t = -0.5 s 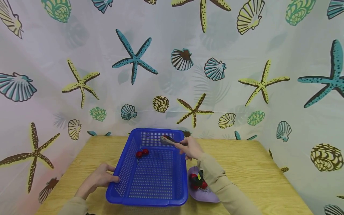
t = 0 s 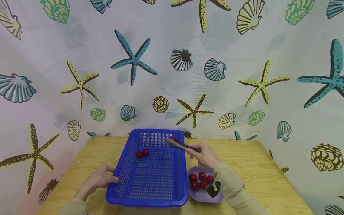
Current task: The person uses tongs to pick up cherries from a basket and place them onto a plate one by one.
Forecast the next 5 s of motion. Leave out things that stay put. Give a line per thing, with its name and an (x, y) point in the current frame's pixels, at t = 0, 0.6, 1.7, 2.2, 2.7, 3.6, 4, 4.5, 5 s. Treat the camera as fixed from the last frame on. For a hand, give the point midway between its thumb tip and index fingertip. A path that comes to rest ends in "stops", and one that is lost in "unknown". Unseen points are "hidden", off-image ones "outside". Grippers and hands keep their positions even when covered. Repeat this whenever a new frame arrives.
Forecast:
metal tongs: (182, 146) (196, 148) (222, 171) (225, 178) (225, 179) (224, 178) (223, 174) (224, 169) (220, 162)
red cherry: (171, 140) (184, 142) (210, 170) (216, 178) (217, 179) (214, 186) stops
right hand: (187, 150) (201, 150) (227, 169) (230, 175) (230, 177) (230, 175) (229, 169) (226, 166) (223, 160)

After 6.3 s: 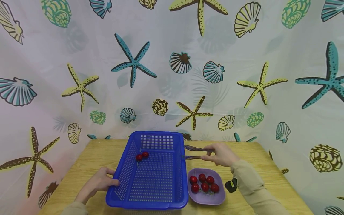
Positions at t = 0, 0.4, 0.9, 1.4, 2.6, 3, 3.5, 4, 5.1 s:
metal tongs: (198, 153) (191, 151) (181, 150) (170, 150) (155, 151) (153, 151) (151, 151) (153, 150) (167, 151)
red cherry: (146, 155) (146, 155) (146, 155) (146, 155) (146, 155) (146, 155) (145, 152) (148, 150) (159, 150)
right hand: (201, 152) (195, 150) (184, 151) (174, 148) (160, 148) (159, 148) (159, 148) (159, 148) (173, 149)

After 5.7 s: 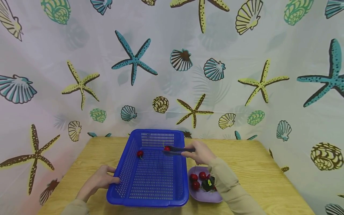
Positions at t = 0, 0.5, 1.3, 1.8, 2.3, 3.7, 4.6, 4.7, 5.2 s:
metal tongs: (178, 150) (195, 153) (213, 169) (215, 180) (212, 185) (212, 184) (214, 180) (213, 178) (208, 166)
red cherry: (167, 149) (182, 151) (201, 168) (205, 182) (202, 188) (201, 191) stops
right hand: (183, 153) (199, 152) (218, 165) (221, 176) (217, 181) (218, 180) (219, 175) (219, 173) (214, 164)

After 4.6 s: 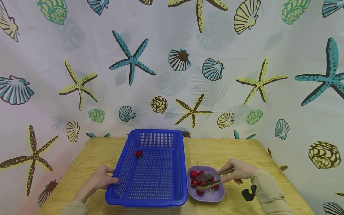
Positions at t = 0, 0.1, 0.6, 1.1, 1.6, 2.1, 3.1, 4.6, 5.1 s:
metal tongs: (212, 179) (212, 177) (206, 166) (200, 159) (193, 153) (190, 148) (166, 146) (153, 146) (149, 148)
right hand: (218, 174) (217, 172) (213, 164) (207, 158) (202, 154) (199, 148) (174, 146) (161, 145) (157, 145)

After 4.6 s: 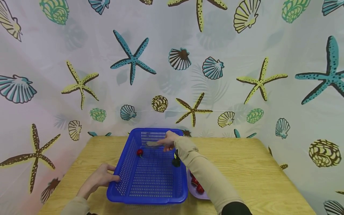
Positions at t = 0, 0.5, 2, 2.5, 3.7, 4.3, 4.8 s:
metal tongs: (154, 145) (149, 147) (145, 150) (152, 145) (203, 150) (219, 168) (217, 179)
red cherry: (140, 152) (140, 152) (141, 151) hidden (194, 149) (210, 167) (210, 179)
right hand: (161, 144) (158, 144) (154, 146) (161, 144) (211, 151) (226, 166) (224, 175)

